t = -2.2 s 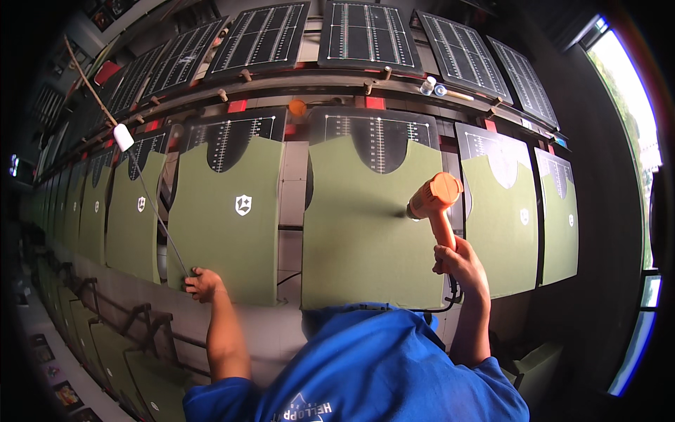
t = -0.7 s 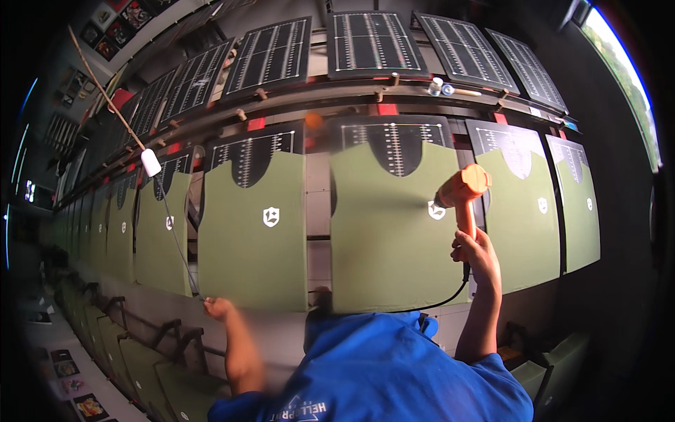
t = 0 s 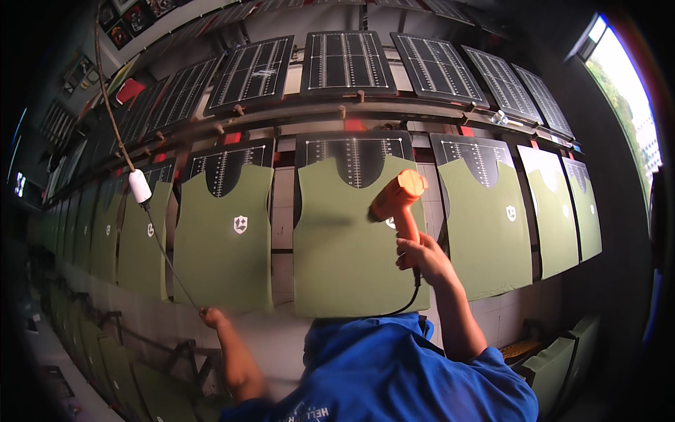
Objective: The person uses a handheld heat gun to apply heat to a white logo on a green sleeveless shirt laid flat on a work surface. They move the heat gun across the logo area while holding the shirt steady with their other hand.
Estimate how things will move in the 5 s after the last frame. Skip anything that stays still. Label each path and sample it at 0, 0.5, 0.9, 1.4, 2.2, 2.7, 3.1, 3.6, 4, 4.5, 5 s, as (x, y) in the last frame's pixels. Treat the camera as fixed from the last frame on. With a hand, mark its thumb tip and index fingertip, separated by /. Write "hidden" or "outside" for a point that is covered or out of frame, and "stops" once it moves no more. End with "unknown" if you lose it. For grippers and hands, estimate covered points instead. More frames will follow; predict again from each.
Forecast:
orange heat gun: (400, 197) (408, 197) (407, 194) (412, 193) (413, 201) (415, 200) (416, 205) (412, 209) (407, 206) (402, 198) (404, 195)
power cord with white socket: (139, 187) (188, 198) (166, 182) (182, 196) (175, 186) (169, 183) (167, 185) (165, 184) (171, 183) stops
right hand: (400, 242)/(398, 241) (404, 240)/(406, 241) (402, 241)/(404, 236) (409, 237)/(412, 238) (411, 248)/(413, 247) (414, 247)/(417, 248) (415, 252)/(417, 252) (411, 258)/(413, 257) (406, 256)/(407, 249) (405, 247)/(407, 246) (405, 245)/(406, 243)

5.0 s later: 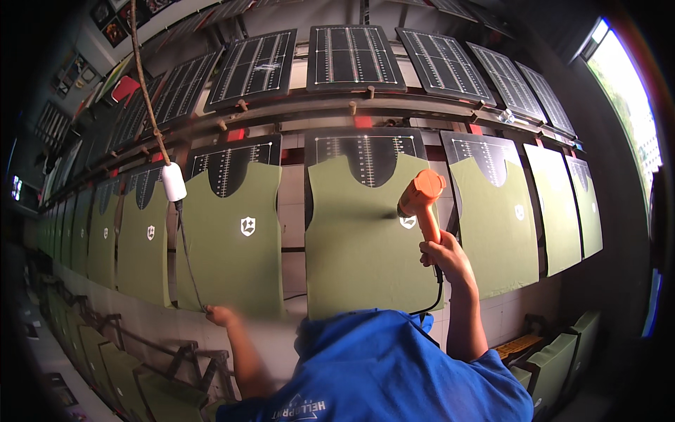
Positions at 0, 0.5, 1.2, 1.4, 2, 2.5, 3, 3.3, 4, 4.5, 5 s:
orange heat gun: (422, 195) (434, 210) (424, 198) (374, 215) (228, 202) (233, 205) (230, 204) (228, 208) (230, 217) (239, 219) (236, 209)
power cord with white socket: (174, 183) (163, 175) (138, 219) (105, 215) (125, 195) (136, 195) (132, 191) (129, 195) stops
left hand: (204, 305)/(209, 310) (202, 304)/(211, 307) (161, 318)/(164, 321) (141, 301)/(143, 304) (137, 282)/(134, 290) stops
right hand: (424, 245)/(424, 244) (435, 260)/(434, 255) (417, 244)/(417, 239) (365, 266)/(367, 256) (224, 246)/(233, 245) (228, 250)/(236, 250) (226, 248)/(234, 249) (225, 253)/(234, 253) (226, 263)/(234, 263) (234, 266)/(242, 267) (230, 255)/(239, 256)

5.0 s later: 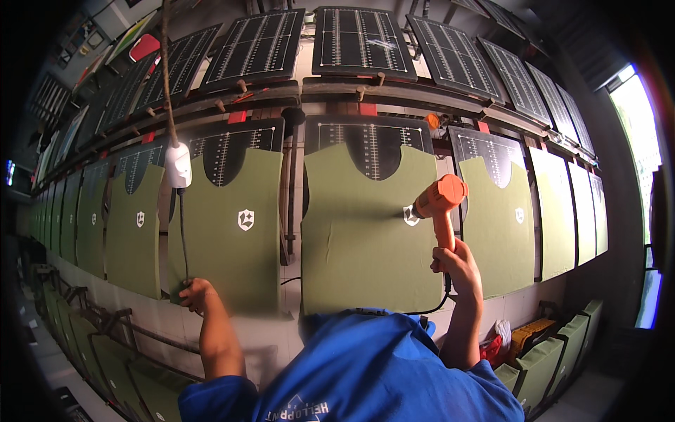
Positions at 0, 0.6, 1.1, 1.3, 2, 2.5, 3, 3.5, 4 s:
orange heat gun: (441, 199) (440, 193) (445, 197) (443, 200) (446, 210) (437, 208) (247, 236) (231, 199) (232, 200)
power cord with white socket: (178, 166) (176, 164) (179, 163) (177, 163) (181, 164) (179, 168) (32, 221) (44, 185) (54, 205)
left hand: (185, 283)/(183, 296) (186, 283)/(184, 296) (186, 282)/(185, 297) (186, 283)/(184, 297) (187, 283)/(185, 296) (181, 280)/(177, 292) (110, 276)/(108, 283) (99, 259)/(101, 261) (110, 265)/(112, 267)
right hand: (437, 248)/(438, 249) (435, 242)/(435, 241) (440, 245)/(440, 244) (440, 249)/(440, 248) (443, 259)/(442, 257) (430, 259)/(429, 254) (256, 288)/(261, 278) (227, 250)/(235, 247) (227, 251)/(235, 249)

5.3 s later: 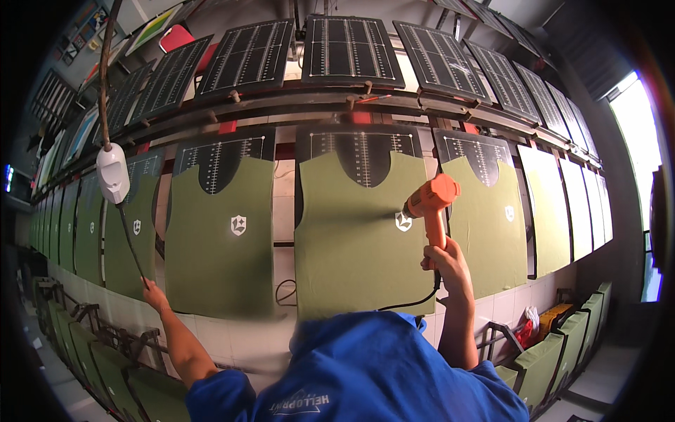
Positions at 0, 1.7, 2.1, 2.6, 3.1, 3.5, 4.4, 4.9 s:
orange heat gun: (432, 199) (440, 207) (433, 210) (429, 214) (423, 211) (418, 208) (420, 211) (434, 201)
power cord with white socket: (113, 174) (243, 121) stops
left hand: (142, 277)/(151, 282) (281, 329)/(290, 331) unknown
right hand: (427, 249)/(428, 246) (442, 258)/(441, 253) (444, 259)/(440, 254) (437, 266)/(436, 260) (433, 263)/(434, 261) (430, 261)/(432, 259) (428, 264)/(430, 261) (437, 251)/(435, 247)

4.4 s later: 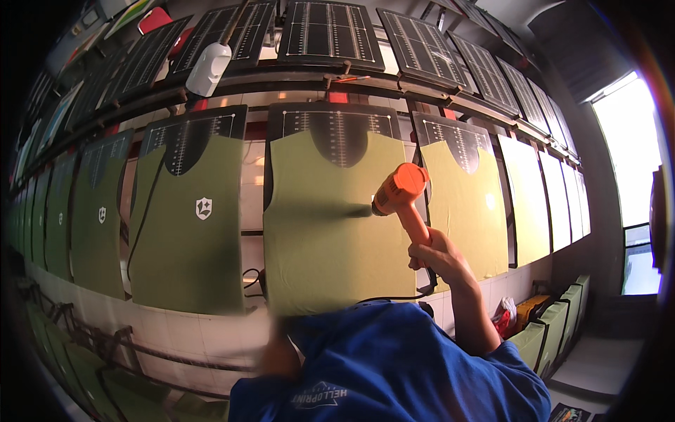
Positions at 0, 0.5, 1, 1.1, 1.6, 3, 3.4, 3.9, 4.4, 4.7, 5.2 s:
orange heat gun: (402, 191) (416, 181) (395, 184) (371, 192) (189, 218) (189, 180) (192, 181) (195, 180) (200, 182) (199, 184) (197, 188)
power cord with white socket: (209, 70) (209, 70) (209, 70) (209, 70) (56, 122) (72, 192) (67, 153) (44, 162) (48, 182) (42, 169) (47, 180)
right hand: (411, 248)/(412, 246) (420, 234)/(418, 231) (390, 241)/(386, 230) (367, 252)/(364, 239) (194, 270)/(201, 264) (181, 235)/(195, 227) (184, 236)/(196, 229) (187, 232)/(199, 232) (192, 235)/(201, 235) (189, 237)/(198, 237) (189, 242)/(199, 241)

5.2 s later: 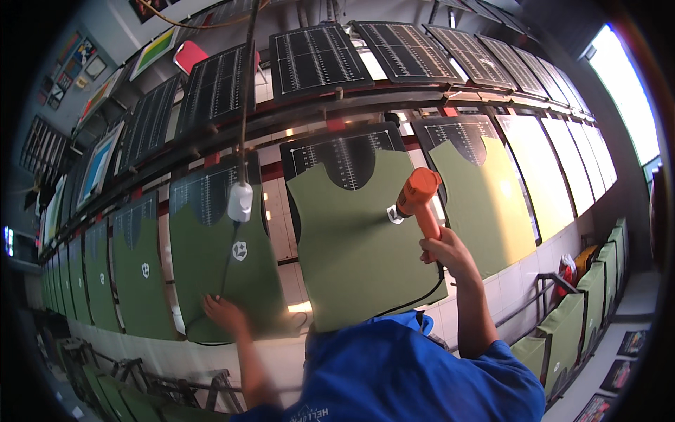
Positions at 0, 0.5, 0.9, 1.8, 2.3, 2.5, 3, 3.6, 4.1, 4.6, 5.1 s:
power cord with white socket: (241, 202) (244, 202) (230, 195) (226, 188) (248, 205) (240, 197) (241, 198) (232, 189) (240, 196) (240, 196) (237, 186)
right hand: (425, 241)/(425, 239) (424, 247)/(424, 245) (425, 249)/(425, 245) (420, 256)/(420, 250) (417, 252)/(416, 248) (415, 248)/(415, 244) (412, 239)/(412, 236) (421, 255)/(422, 251) (414, 246)/(414, 242) (420, 236)/(421, 234) (423, 238)/(425, 236)

